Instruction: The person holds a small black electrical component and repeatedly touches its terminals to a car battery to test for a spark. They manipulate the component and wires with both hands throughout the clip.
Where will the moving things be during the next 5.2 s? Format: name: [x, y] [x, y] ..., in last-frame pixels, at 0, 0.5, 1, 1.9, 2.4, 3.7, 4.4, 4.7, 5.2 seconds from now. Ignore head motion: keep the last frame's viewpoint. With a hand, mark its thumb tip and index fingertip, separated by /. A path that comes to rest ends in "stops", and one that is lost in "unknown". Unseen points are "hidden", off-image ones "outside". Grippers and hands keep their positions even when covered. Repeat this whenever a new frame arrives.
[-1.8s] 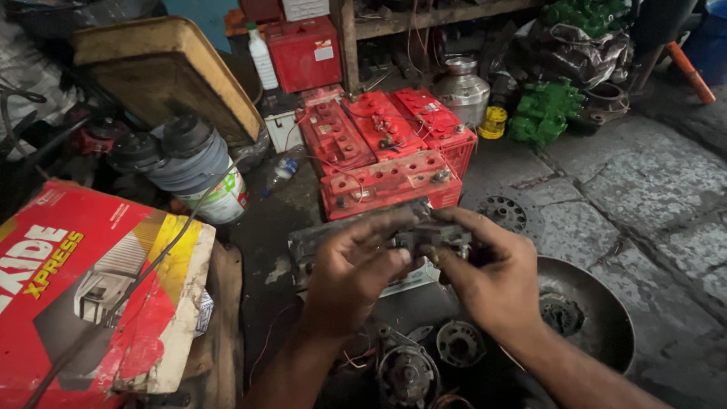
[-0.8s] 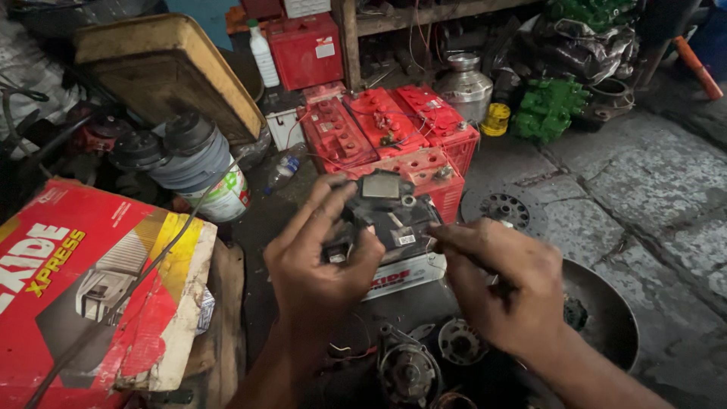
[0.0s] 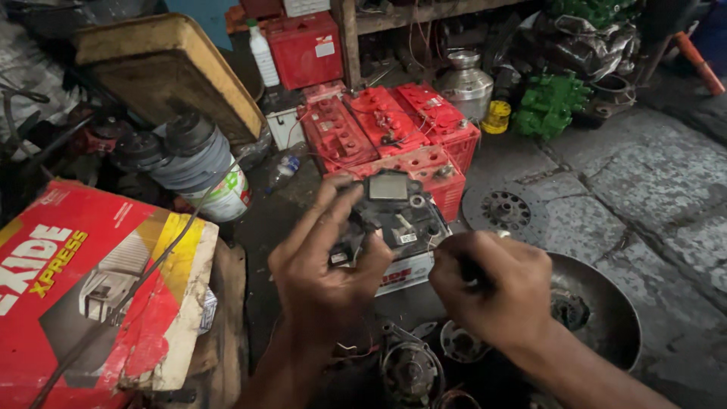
black voltage regulator: [386, 204] [407, 213] [432, 221] [425, 220] [469, 201] [503, 223] [463, 240] [441, 227] [443, 246]
thin white wire: [435, 239] [481, 193] [482, 230] [470, 236] [463, 240] [489, 284] [491, 308] hidden hidden
thin red wire: [271, 336] [271, 336] [271, 336] [271, 336] hidden [265, 360] outside [298, 400] [257, 320]
left hand: [376, 236]/[356, 190] [387, 242]/[378, 198] [399, 238]/[409, 218] [399, 242]/[401, 225] [390, 248]/[392, 253] [368, 345]/[351, 350] [342, 335]/[343, 344] [310, 231]/[312, 234] [435, 269]/[424, 240]
right hand: [442, 254]/[449, 249] [485, 206]/[500, 194] [452, 240]/[447, 203] [454, 231]/[447, 246] [493, 194]/[491, 231] [547, 224]/[529, 258] [493, 230]/[485, 263] [470, 225]/[460, 248] [467, 251]/[461, 260]

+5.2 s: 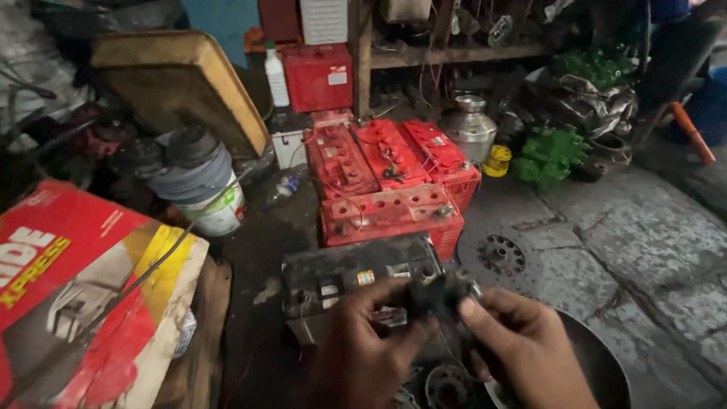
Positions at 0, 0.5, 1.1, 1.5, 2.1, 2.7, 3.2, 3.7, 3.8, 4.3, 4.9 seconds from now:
black voltage regulator: [441, 299] [465, 322] [471, 323] [459, 309] [465, 306] [472, 331] [451, 313] [439, 302] [443, 299] [436, 295] [433, 291]
thin white wire: hidden hidden [475, 352] [475, 354] [474, 357] [482, 383] [476, 349] [486, 346] [488, 342] [481, 350] [485, 356]
thin red wire: [242, 375] [275, 319] [300, 309] [304, 307] [320, 298] [300, 316] [306, 313] [294, 323] [300, 321] [294, 327] [295, 325]
left hand: [432, 325]/[423, 291] [443, 348]/[437, 298] [454, 356]/[444, 304] [447, 346]/[430, 297] [465, 339]/[448, 302] [464, 372]/[445, 326] [442, 339]/[437, 297] [429, 333]/[428, 305] [433, 326]/[433, 302] [431, 319]/[430, 293] [429, 321]/[422, 289]
right hand: [465, 306]/[457, 313] [496, 342]/[495, 327] [524, 348]/[523, 332] [528, 350]/[528, 328] [516, 342]/[525, 336] [510, 339]/[509, 327] [501, 340]/[500, 334] [525, 350]/[532, 337] [521, 356]/[528, 341] [519, 329]/[516, 292] [508, 322]/[508, 303]

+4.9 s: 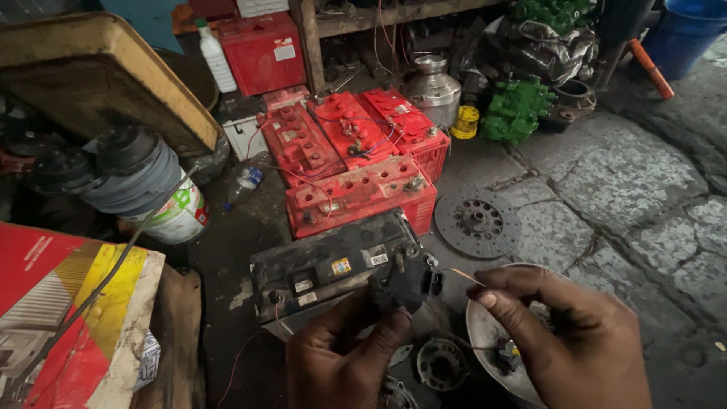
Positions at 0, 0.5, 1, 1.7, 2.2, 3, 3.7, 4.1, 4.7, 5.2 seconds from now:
black voltage regulator: [406, 282] [399, 277] [409, 282] [430, 294] [434, 300] [437, 319] [421, 306] [433, 294] [518, 313] [533, 291]
thin white wire: [468, 341] [450, 344] [454, 336] [461, 360] [462, 374] [399, 297] [470, 380] [450, 389] [393, 305] [437, 340]
thin red wire: [235, 364] [230, 372] [230, 373] [234, 371] [237, 370] [229, 375] [230, 375] [223, 391] outside outside
left hand: [403, 316]/[394, 280] [401, 311]/[387, 284] [415, 317]/[396, 290] [434, 339]/[411, 301] [436, 336]/[409, 299] [452, 369]/[444, 345] [429, 344]/[407, 295] [432, 347]/[417, 301] [508, 366]/[496, 332] [486, 347]/[476, 336]
right hand: [488, 302]/[487, 281] [475, 311]/[471, 290] [487, 302]/[489, 291] [479, 304]/[480, 302] [472, 310]/[467, 299] [480, 320]/[459, 288] [466, 308]/[451, 275] [467, 321]/[465, 289] [549, 279]/[510, 265] [548, 262]/[534, 259]

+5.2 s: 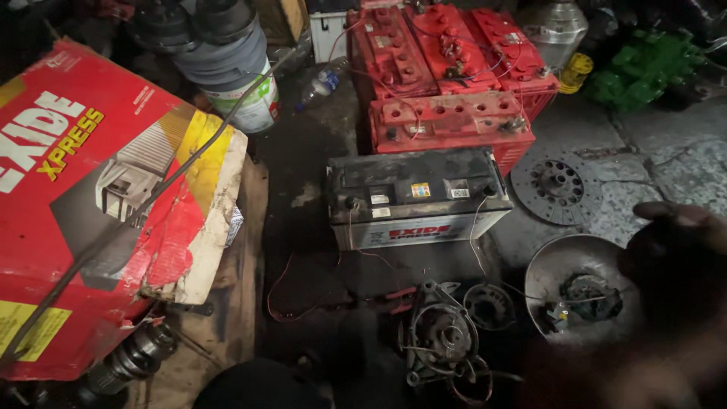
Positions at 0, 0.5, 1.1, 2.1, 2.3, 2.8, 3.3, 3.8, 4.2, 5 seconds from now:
black voltage regulator: [665, 261] [567, 200] [550, 237] [545, 233] [541, 231] [537, 243] [551, 277] [532, 252] [450, 169] [370, 207]
thin white wire: [500, 284] [542, 301] [616, 280] [554, 316] [533, 333] [533, 329] [513, 303] [540, 304] [532, 287] [521, 262]
thin red wire: [270, 301] [298, 294] [317, 282] [314, 280] [311, 280] [318, 282] [313, 284] [314, 284] [319, 286] [424, 270]
left hand: [638, 297]/[619, 284] [561, 251]/[552, 234] [542, 282]/[533, 260] [532, 272]/[521, 251] [535, 268]/[521, 250] [553, 289]/[540, 256] [499, 220]/[519, 257] [523, 241]/[525, 247] [440, 181]/[441, 202] [369, 215]/[356, 208]
right hand: [669, 240]/[646, 233] [620, 250]/[598, 247] [654, 274]/[660, 244] [619, 242]/[603, 240] [577, 262]/[565, 258] [567, 268]/[555, 263] [604, 273]/[581, 260] [608, 244]/[589, 246] outside [619, 359]/[621, 343]

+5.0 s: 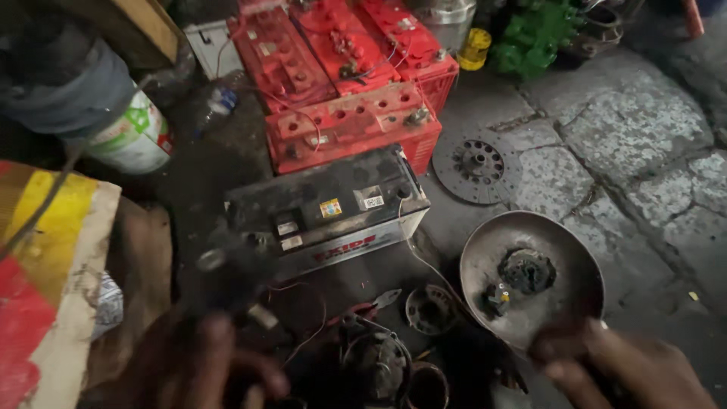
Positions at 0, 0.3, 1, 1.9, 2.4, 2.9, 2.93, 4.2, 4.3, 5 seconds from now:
black voltage regulator: [233, 273] [198, 323] [410, 296] [437, 277] [450, 265] [467, 248] [466, 248] [457, 252] [458, 254] [437, 272]
thin white wire: [437, 273] [432, 265] [434, 375] [428, 337] [434, 351] [429, 337] [429, 336] [426, 337] [428, 342] [426, 346]
thin red wire: [312, 329] [280, 328] [152, 380] [172, 356] [178, 347] [175, 348] [173, 350] [160, 360] [149, 373] [162, 363]
left hand: [225, 288]/[219, 276] [253, 316]/[237, 301] [419, 354]/[379, 286] [405, 289]/[421, 285] [426, 318]/[382, 244] [354, 284]/[356, 260] [360, 285]/[364, 268] [388, 300]/[385, 300] [398, 316]/[388, 318] [401, 333]/[387, 318]
right hand: [542, 359]/[542, 339] [542, 361]/[543, 346] [467, 351]/[460, 350] [483, 324]/[482, 324] [503, 303]/[507, 309] [502, 300]/[502, 302] [502, 300]/[502, 302] [499, 307]/[494, 307] [500, 308]/[498, 309] [487, 311]/[481, 297]

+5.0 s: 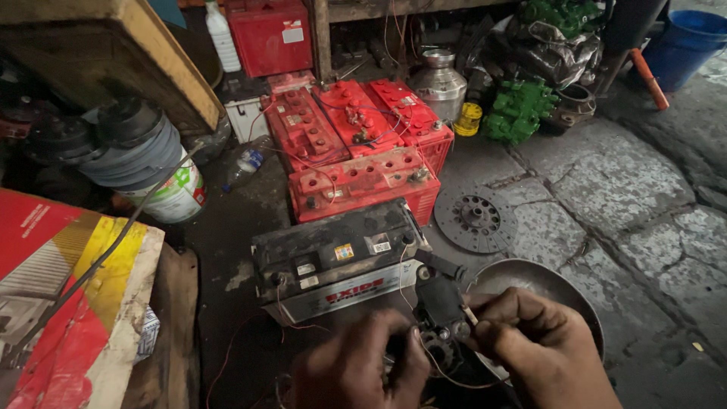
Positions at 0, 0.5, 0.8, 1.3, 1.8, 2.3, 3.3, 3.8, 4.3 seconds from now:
black voltage regulator: [441, 298] [440, 298] [441, 299] [438, 301] [435, 302] [413, 329] [418, 349] [404, 384] [403, 390]
thin white wire: [434, 364] [437, 368] [439, 367] [436, 366] [436, 367] [403, 283] [404, 291] [411, 309] [412, 309]
thin red wire: [227, 354] [224, 356] [226, 355] [225, 354] [225, 354] [230, 355] [234, 350] [225, 368] [222, 370]
left hand: [414, 336]/[403, 324] [413, 338]/[404, 326] [416, 338]/[407, 327] [411, 336]/[402, 327] [412, 341]/[401, 332] [418, 338]/[406, 322] [408, 321]/[397, 313] [379, 338]/[398, 322] [405, 365]/[408, 331]
right hand: [485, 330]/[479, 319] [487, 331]/[483, 325] [485, 333]/[481, 326] [488, 333]/[484, 331] [486, 335]/[483, 334] [455, 364]/[461, 371] [452, 371]/[453, 379] [450, 399]/[451, 401] [448, 398]/[451, 401]

